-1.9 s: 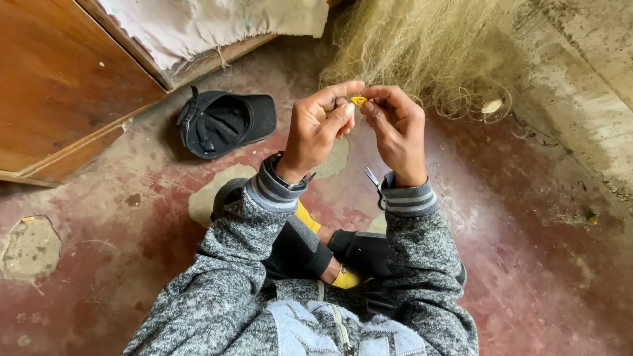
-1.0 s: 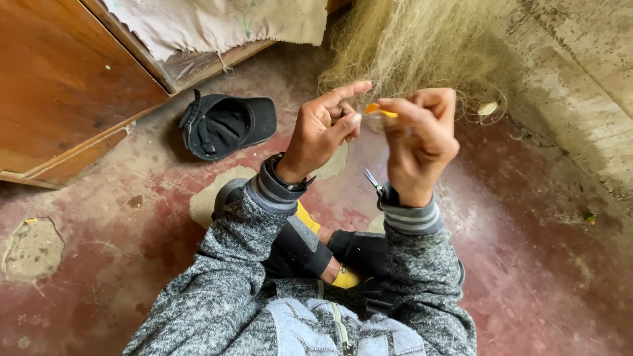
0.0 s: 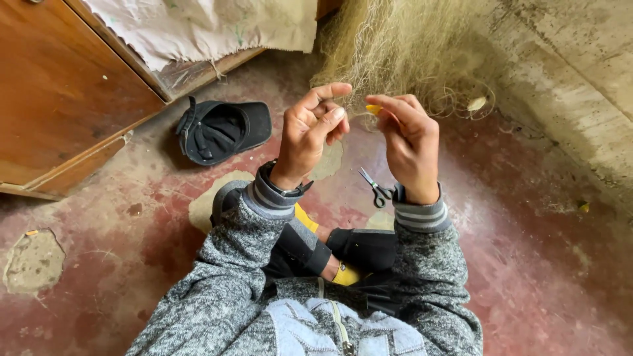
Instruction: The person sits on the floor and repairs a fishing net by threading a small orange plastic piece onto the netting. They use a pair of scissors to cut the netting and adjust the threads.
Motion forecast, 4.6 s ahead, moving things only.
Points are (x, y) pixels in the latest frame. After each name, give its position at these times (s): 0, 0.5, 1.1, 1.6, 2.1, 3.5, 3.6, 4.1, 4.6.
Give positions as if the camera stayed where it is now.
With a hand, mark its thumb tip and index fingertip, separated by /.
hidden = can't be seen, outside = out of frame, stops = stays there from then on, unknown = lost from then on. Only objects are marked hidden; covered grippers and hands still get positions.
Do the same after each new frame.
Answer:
orange plastic netting needle: (377, 109) (357, 109) (354, 117) (352, 120) (349, 123) (374, 146) (379, 150) (392, 127) (391, 112)
left hand: (341, 110)/(347, 86) (337, 115)/(344, 89) (336, 116)/(342, 89) (334, 120)/(341, 93) (336, 124)/(340, 96) (341, 126)/(345, 100) (339, 126)/(344, 102) (339, 128)/(343, 101) (336, 125)/(330, 84)
right hand: (381, 115)/(367, 98) (362, 111)/(356, 104) (358, 115)/(350, 109) (356, 117)/(348, 114) (352, 121)/(346, 118) (376, 146)/(374, 142) (378, 148)/(380, 143) (398, 125)/(399, 118) (375, 114)/(364, 109)

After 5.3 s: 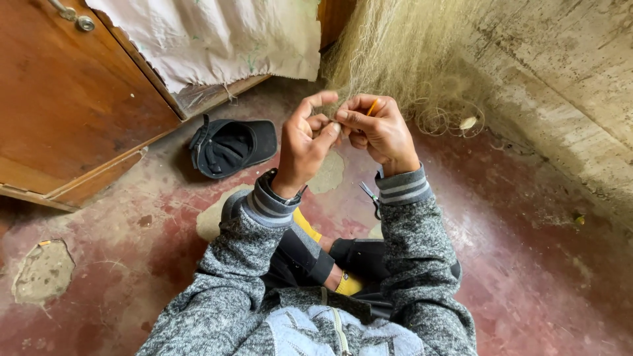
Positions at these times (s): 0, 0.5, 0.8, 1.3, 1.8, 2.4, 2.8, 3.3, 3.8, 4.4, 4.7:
orange plastic netting needle: (372, 110) (376, 110) (377, 114) (379, 116) (379, 118) (404, 125) (395, 79) (420, 68) (405, 143) (399, 139) (400, 145)
left hand: (337, 124)/(335, 93) (306, 120)/(297, 112) (340, 128)/(341, 128) (335, 127)/(340, 123) (337, 127)/(340, 122) (337, 129)/(341, 128) (339, 117)/(343, 120) (338, 105)/(341, 107) (358, 131)/(361, 128) (361, 134)/(363, 134) (365, 132)/(367, 131)
right hand: (336, 112)/(338, 114) (342, 108)/(344, 113) (342, 111)/(346, 115) (345, 112)/(347, 116) (345, 114)/(347, 119) (372, 116)/(366, 115) (376, 73)/(369, 72) (405, 54)/(397, 52) (389, 130)/(383, 120) (376, 123)/(373, 120) (376, 129)/(372, 127)

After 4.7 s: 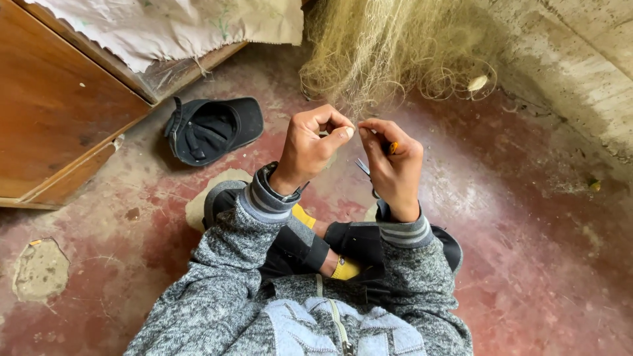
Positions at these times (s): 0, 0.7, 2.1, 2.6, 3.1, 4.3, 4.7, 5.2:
orange plastic netting needle: (393, 147) (415, 147) (413, 166) (415, 170) (411, 174) (400, 187) stops
pale yellow fishing net: (394, 49) (400, 48) (404, 58) (407, 62) (406, 65) stops
left hand: (351, 129)/(353, 128) (370, 101)/(381, 106) (383, 118)/(378, 122) (371, 129)/(370, 140) (358, 142)/(356, 154) (358, 139)/(361, 146) (355, 135)/(359, 144) (352, 138)/(355, 147)
right hand: (364, 128)/(358, 126) (380, 127)/(375, 126) (377, 147)/(370, 143) (378, 149)/(373, 147) (378, 152)/(370, 148) (366, 169)/(357, 158) (371, 172)/(356, 162) (370, 178)/(353, 162)

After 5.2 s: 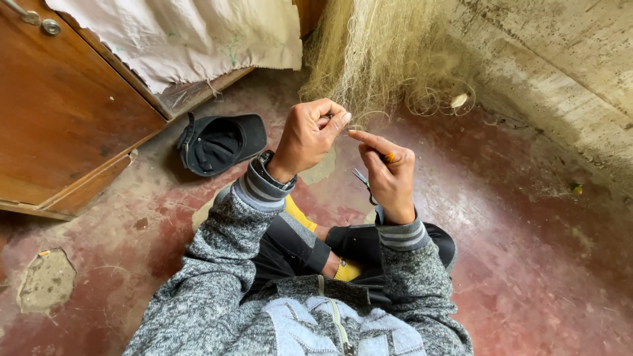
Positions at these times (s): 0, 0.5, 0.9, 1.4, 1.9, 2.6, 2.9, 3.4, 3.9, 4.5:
orange plastic netting needle: (389, 158) (394, 161) (401, 159) (396, 160) (391, 163) (384, 161) (381, 141) (347, 93) (327, 91) (314, 96)
pale yellow fishing net: (386, 53) (388, 51) (387, 51) (384, 56) (384, 58) (381, 55) (372, 53) (350, 48) (343, 48) (337, 44)
left hand: (347, 116)/(350, 124) (344, 120)/(341, 96) (364, 108)/(358, 75) (286, 118)/(277, 102) (359, 132)/(364, 126) (352, 127)/(355, 128) (342, 116)/(347, 122) (316, 100)/(320, 102) (312, 101)/(315, 104) (313, 102)/(314, 105)
right hand: (365, 152)/(349, 137) (365, 149)/(358, 135) (368, 141)/(366, 129) (366, 141)/(362, 130) (366, 142)/(361, 137) (361, 148)/(362, 131) (382, 135)/(367, 121) (347, 98)/(345, 97) (331, 91)/(322, 92) (320, 94)/(322, 86)

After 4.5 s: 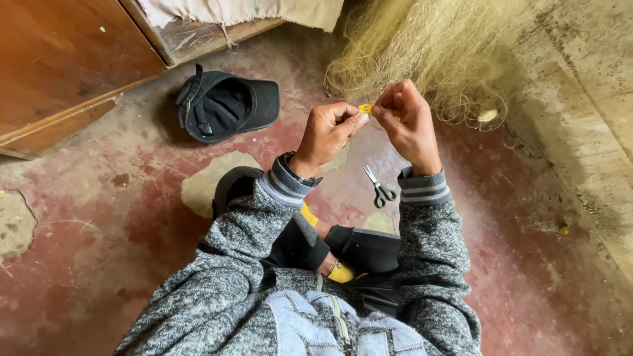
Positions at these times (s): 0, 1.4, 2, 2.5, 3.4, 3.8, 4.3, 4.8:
orange plastic netting needle: (369, 109) (398, 151) (416, 163) (408, 141) (409, 152) (395, 153) (410, 171) (442, 190)
pale yellow fishing net: (415, 54) (438, 56) (450, 65) (450, 67) (446, 67) (443, 69) (443, 69) (445, 76)
left hand: (364, 114)/(365, 118) (373, 130)/(377, 135) (392, 142)/(393, 148) (391, 145)/(391, 154) (388, 153)/(389, 163) (393, 155)/(388, 169) (388, 157)/(391, 166) (396, 159)/(400, 166)
right hand: (377, 108)/(382, 101) (406, 144)/(393, 141) (428, 156)/(414, 154) (419, 142)/(408, 135) (406, 148)/(412, 140) (397, 154)/(394, 131) (414, 168)/(414, 170) (447, 193)/(439, 182)

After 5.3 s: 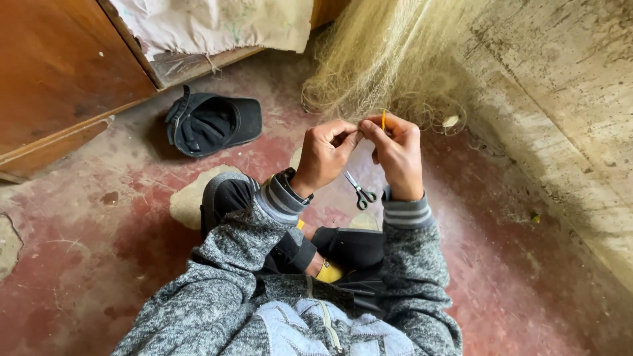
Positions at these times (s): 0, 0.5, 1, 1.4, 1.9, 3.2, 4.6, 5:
orange plastic netting needle: (384, 124) (393, 115) (396, 119) (393, 119) (395, 121) (400, 119) (396, 121) (416, 105)
pale yellow fishing net: (389, 59) (390, 52) (397, 57) (402, 58) (406, 56) (416, 60) stops
left hand: (362, 129)/(365, 136) (347, 110)/(364, 122) (363, 127)/(365, 125) (366, 128)/(366, 124) (365, 126)/(367, 126) (370, 127)/(372, 122) (364, 129)/(368, 128) (360, 122)/(361, 120)
right hand: (364, 124)/(361, 124) (371, 114)/(369, 117) (373, 115)/(370, 119) (373, 118)/(368, 121) (373, 119)/(368, 121) (378, 116)/(372, 117) (375, 118)/(369, 119) (399, 99)/(385, 99)

